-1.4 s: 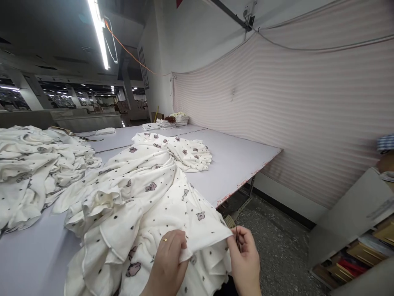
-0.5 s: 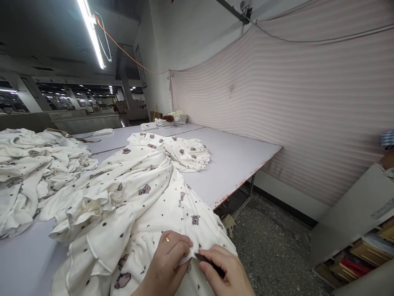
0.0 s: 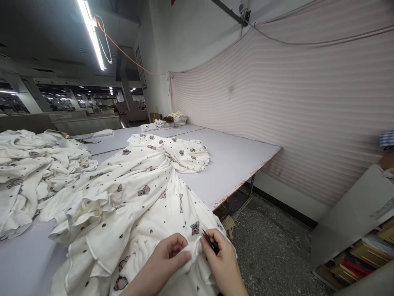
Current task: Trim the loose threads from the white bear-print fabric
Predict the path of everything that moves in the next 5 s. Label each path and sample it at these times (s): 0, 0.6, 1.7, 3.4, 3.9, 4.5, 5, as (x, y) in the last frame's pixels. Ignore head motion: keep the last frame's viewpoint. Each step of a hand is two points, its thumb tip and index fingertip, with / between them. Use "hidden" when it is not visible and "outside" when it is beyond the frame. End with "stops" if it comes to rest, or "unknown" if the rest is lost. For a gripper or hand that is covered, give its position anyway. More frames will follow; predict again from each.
white bear-print fabric bundle: (145, 206) (146, 206) (147, 205) (137, 170) (145, 164) (148, 169) (149, 166)
black thread snips: (211, 243) (208, 247) (234, 263) (193, 169) (193, 178) (194, 188) (190, 194)
left hand: (194, 252)/(187, 255) (197, 247)/(196, 254) (186, 237)/(192, 240) unknown
right hand: (203, 242)/(202, 248) (200, 243)/(198, 244) (225, 264)/(222, 251) (188, 167)/(187, 170) (183, 176)/(184, 172) (195, 189)/(194, 189) (188, 191)/(185, 185)

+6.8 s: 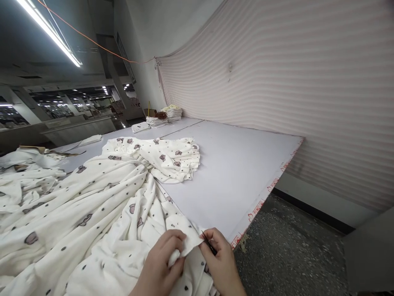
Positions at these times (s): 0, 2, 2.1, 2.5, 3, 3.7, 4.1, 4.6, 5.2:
white bear-print fabric bundle: (111, 214) (121, 232) (118, 229) (110, 239) (106, 241) (104, 238) (104, 240) (105, 238) (109, 243)
black thread snips: (209, 244) (240, 254) (232, 255) (225, 294) outside (209, 283) outside (216, 271) (215, 284)
left hand: (181, 251)/(180, 254) (117, 203)/(124, 209) (158, 233)/(161, 220) (179, 275)/(189, 274) (190, 277)/(190, 284) (190, 282)/(195, 281) outside/(201, 288) (147, 254)/(149, 255) (89, 232)/(86, 233)
right hand: (201, 239)/(200, 241) (230, 246)/(225, 252) (221, 249)/(220, 256) (211, 286)/(207, 289) outside/(202, 279) (203, 282)/(195, 272) (205, 295)/(198, 283) (214, 270)/(211, 267) (206, 276)/(202, 267)

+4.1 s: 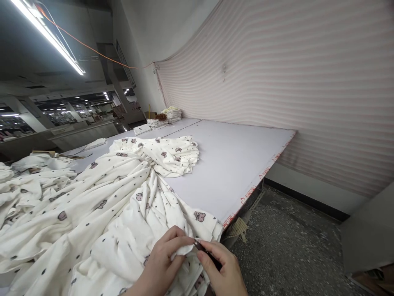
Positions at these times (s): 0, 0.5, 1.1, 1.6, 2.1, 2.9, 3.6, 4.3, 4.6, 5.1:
white bear-print fabric bundle: (120, 210) (120, 211) (124, 213) (118, 212) (113, 213) (108, 214) (114, 211) (119, 209) stops
black thread snips: (208, 255) (211, 240) (209, 246) (192, 268) (183, 253) (177, 240) (179, 250) (209, 234) (200, 251) (197, 241)
left hand: (181, 251)/(196, 244) (154, 219)/(155, 223) (109, 204)/(105, 207) (161, 242)/(161, 246) (152, 254)/(156, 257) (153, 239)/(156, 243) (161, 241)/(163, 244) (155, 203)/(155, 209) (183, 230)/(181, 231) (170, 238)/(169, 240)
right hand: (200, 249)/(194, 242) (209, 239)/(207, 238) (201, 240)/(199, 236) (179, 260)/(182, 249) (176, 246)/(172, 250) (164, 240)/(166, 237) (169, 247)/(166, 245) (205, 232)/(202, 225) (190, 243)/(189, 235) (190, 233)/(187, 237)

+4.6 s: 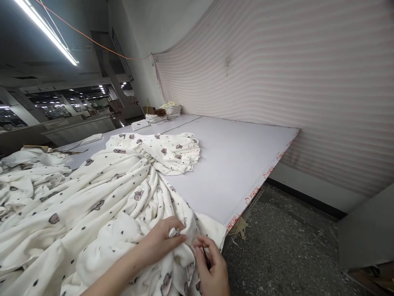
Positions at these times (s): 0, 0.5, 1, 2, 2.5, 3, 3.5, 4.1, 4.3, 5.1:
black thread snips: (206, 257) (203, 246) (189, 246) (190, 242) (210, 262) (226, 246) (222, 239) (209, 238) (207, 236) (205, 240)
left hand: (187, 235)/(185, 235) (174, 244)/(173, 246) (179, 234)/(180, 238) (178, 242)/(177, 239) (169, 252)/(185, 247) (156, 218)/(160, 226) (205, 248)/(204, 242) (193, 234)/(194, 229) (194, 230)/(197, 233) (193, 230)/(194, 239)
right hand: (195, 249)/(194, 239) (195, 238)/(192, 242) (182, 240)/(179, 239) (184, 239)/(180, 244) (194, 257)/(194, 254) (219, 246)/(219, 233) (216, 235)/(217, 241) (200, 232)/(195, 233) (200, 227)/(198, 233) (198, 234)/(193, 233)

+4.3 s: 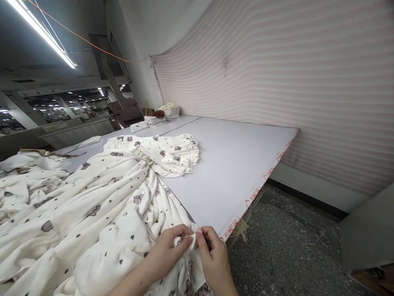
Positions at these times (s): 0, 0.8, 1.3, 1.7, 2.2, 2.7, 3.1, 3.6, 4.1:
white bear-print fabric bundle: (117, 214) (114, 216) (115, 223) (102, 237) (99, 237) (99, 235) (99, 235) (95, 237) (91, 240)
black thread snips: (207, 241) (204, 245) (220, 283) (197, 264) (198, 277) (191, 281) (191, 290) (207, 284) (161, 266)
left hand: (193, 236)/(196, 238) (192, 236)/(193, 245) (119, 236)/(117, 231) (177, 287)/(185, 259) (176, 280)/(180, 278) (175, 270)/(178, 273) (162, 285)/outside unknown
right hand: (200, 232)/(197, 238) (197, 240)/(192, 239) (210, 281)/(211, 286) (186, 262)/(191, 279) (187, 267)/(187, 274) (181, 279)/(177, 272) (177, 295)/outside (193, 283)/(193, 282) (144, 259)/(158, 234)

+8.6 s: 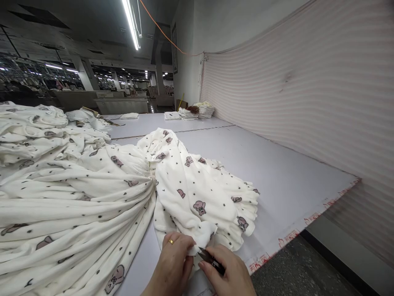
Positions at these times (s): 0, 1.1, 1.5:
black thread snips: (211, 261) (212, 235) (202, 243)
left hand: (183, 252)/(194, 249) (187, 239)/(191, 236) (190, 244)/(189, 249)
right hand: (203, 261)/(201, 257) (202, 231)/(202, 232) (191, 238)/(189, 243)

